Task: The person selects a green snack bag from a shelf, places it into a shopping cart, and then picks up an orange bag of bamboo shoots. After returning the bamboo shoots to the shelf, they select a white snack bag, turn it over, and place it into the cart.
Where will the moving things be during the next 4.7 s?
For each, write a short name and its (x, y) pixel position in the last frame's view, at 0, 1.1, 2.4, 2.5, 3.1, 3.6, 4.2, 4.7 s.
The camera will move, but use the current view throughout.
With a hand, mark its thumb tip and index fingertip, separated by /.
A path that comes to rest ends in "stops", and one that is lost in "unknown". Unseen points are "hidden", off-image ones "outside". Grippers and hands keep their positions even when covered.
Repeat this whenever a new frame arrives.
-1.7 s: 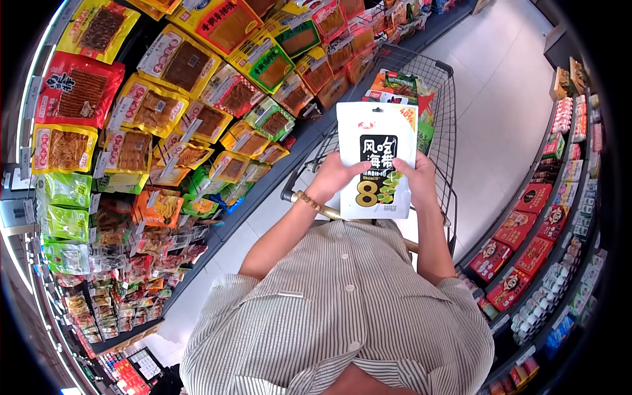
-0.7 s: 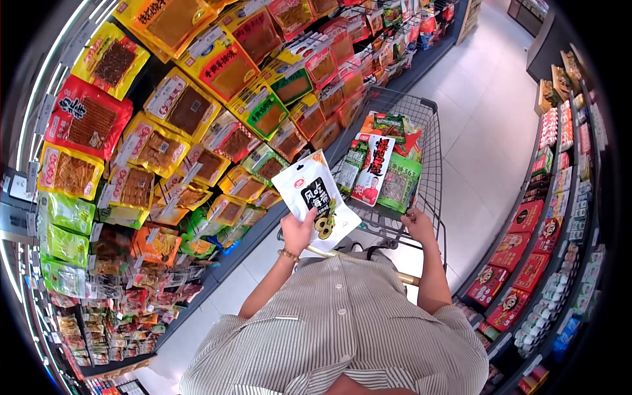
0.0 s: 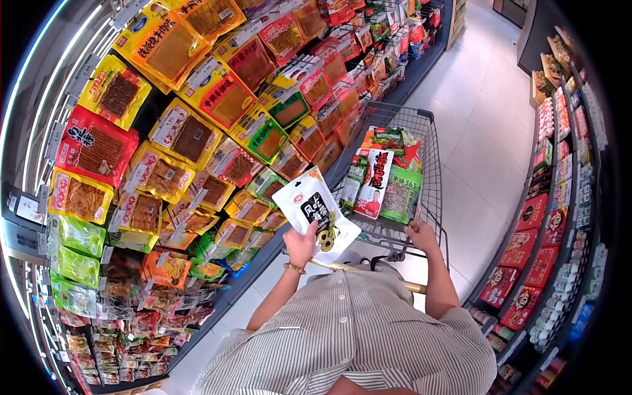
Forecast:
white seaweed snack bag: (315, 214) (318, 209) (317, 207) (317, 206) (318, 202) (317, 200) (322, 195) (334, 183)
wire shopping cart: (383, 188) (389, 186) (389, 185) (389, 186) (390, 182) (394, 179) (402, 177) (408, 169)
left hand: (315, 225)/(310, 227) (317, 219)/(312, 218) (316, 214)/(311, 215) (316, 214)/(311, 214) (317, 210)/(311, 211) (316, 208)/(311, 210) (320, 204)/(316, 203) (331, 191)/(325, 191)
right hand: (406, 231)/(411, 228) (405, 228)/(411, 223) (401, 226)/(407, 221) (400, 226)/(406, 221) (400, 223)/(406, 219) (399, 223)/(406, 218) (401, 220)/(407, 214) (410, 210)/(415, 205)

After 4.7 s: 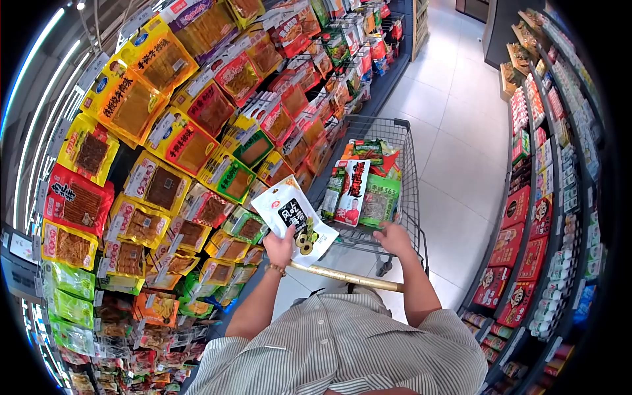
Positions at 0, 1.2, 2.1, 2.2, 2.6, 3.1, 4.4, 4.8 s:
white seaweed snack bag: (294, 220) (327, 173) (375, 107) (380, 100) (396, 82) (408, 69) (419, 42) (422, 38)
wire shopping cart: (363, 197) (385, 169) (413, 102) (416, 97) (427, 83) (438, 70) (437, 51) (439, 48)
left hand: (292, 228)/(288, 229) (324, 177)/(319, 176) (373, 110)/(368, 114) (380, 102)/(374, 106) (396, 85)/(391, 89) (409, 69)/(403, 73) (421, 45)/(416, 46) (424, 40)/(421, 41)
right hand: (376, 236)/(381, 229) (419, 231)/(426, 225) (453, 152)/(458, 153) (458, 141)/(462, 147) (467, 119)/(471, 125) (474, 100)/(477, 104) (473, 70)/(476, 73) (477, 67)/(480, 70)

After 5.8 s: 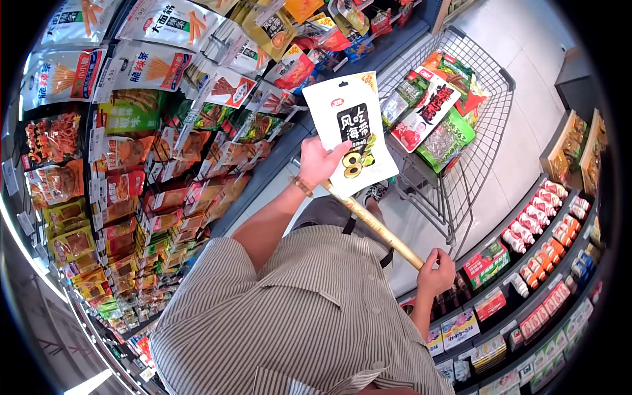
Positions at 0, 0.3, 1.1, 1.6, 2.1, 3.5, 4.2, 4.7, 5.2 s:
white seaweed snack bag: (352, 132) (364, 120) (388, 100) (388, 93) (384, 95) (322, 192) (311, 202) (309, 205) (308, 207)
wire shopping cart: (434, 130) (441, 121) (450, 114) (451, 108) (451, 109) (386, 175) (381, 174) (381, 180) (376, 193)
left hand: (349, 146)/(346, 140) (359, 133)/(356, 127) (384, 116)/(375, 111) (388, 111)/(375, 109) (383, 109)/(370, 111) (325, 209)/(320, 197) (315, 217)/(312, 208) (310, 219)/(307, 208) (310, 220)/(306, 210)
right hand: (437, 252)/(438, 253) (448, 241)/(449, 242) (469, 227)/(470, 228) (471, 221)/(474, 222) (470, 221)/(470, 223) (418, 270)/(424, 273) (420, 268)/(426, 270) (413, 272)/(420, 272) (405, 279)/(412, 280)

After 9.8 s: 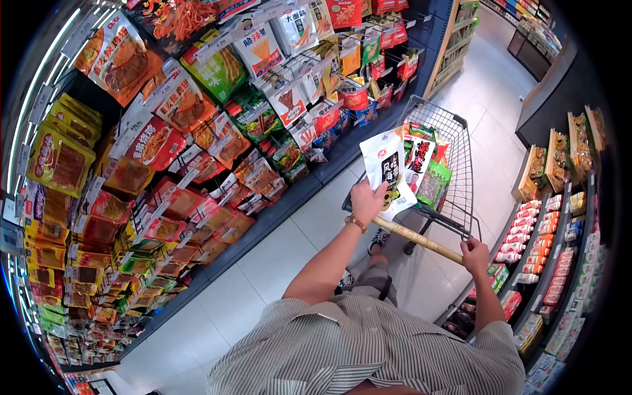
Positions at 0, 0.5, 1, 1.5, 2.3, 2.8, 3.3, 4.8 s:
left hand: (385, 185)/(379, 181) (386, 185)/(380, 182) (386, 186)/(380, 182) (387, 189)/(380, 183) (390, 188)/(382, 185) (389, 188)/(383, 182) (389, 189)/(379, 186) (397, 190)/(387, 188)
right hand: (464, 244)/(467, 247) (463, 243)/(467, 248) (464, 241)/(468, 245) (463, 242)/(467, 245) (464, 242)/(467, 245) (463, 242)/(467, 244) (463, 241)/(467, 243) (456, 235)/(455, 239)

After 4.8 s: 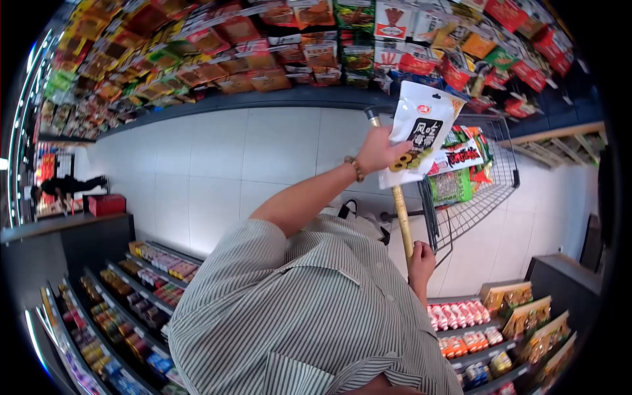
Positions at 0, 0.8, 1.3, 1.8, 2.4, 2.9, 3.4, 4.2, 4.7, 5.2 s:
white seaweed snack bag: (421, 135) (396, 191) (401, 203) (402, 199) (370, 191) (281, 180) (211, 171) (172, 193) (164, 199) (185, 181)
wire shopping cart: (455, 178) (453, 177) (453, 177) (453, 177) (453, 177) (440, 178) (439, 170) (419, 169) (406, 174) (412, 175)
left hand: (409, 148)/(404, 139) (370, 212)/(371, 197) (388, 216)/(388, 198) (388, 217)/(386, 199) (356, 210)/(351, 197) (276, 192)/(279, 175) (195, 176)/(204, 161) (163, 198)/(168, 178) (157, 202)/(160, 185) (168, 185)/(179, 170)
right hand: (418, 244)/(415, 247) (393, 214)/(399, 196) (401, 222)/(408, 208) (410, 215)/(417, 199) (384, 208)/(388, 189) (385, 193)/(395, 172) (381, 184)/(406, 182) (362, 172)/(391, 169) (337, 179)/(370, 172) (335, 191)/(362, 185)

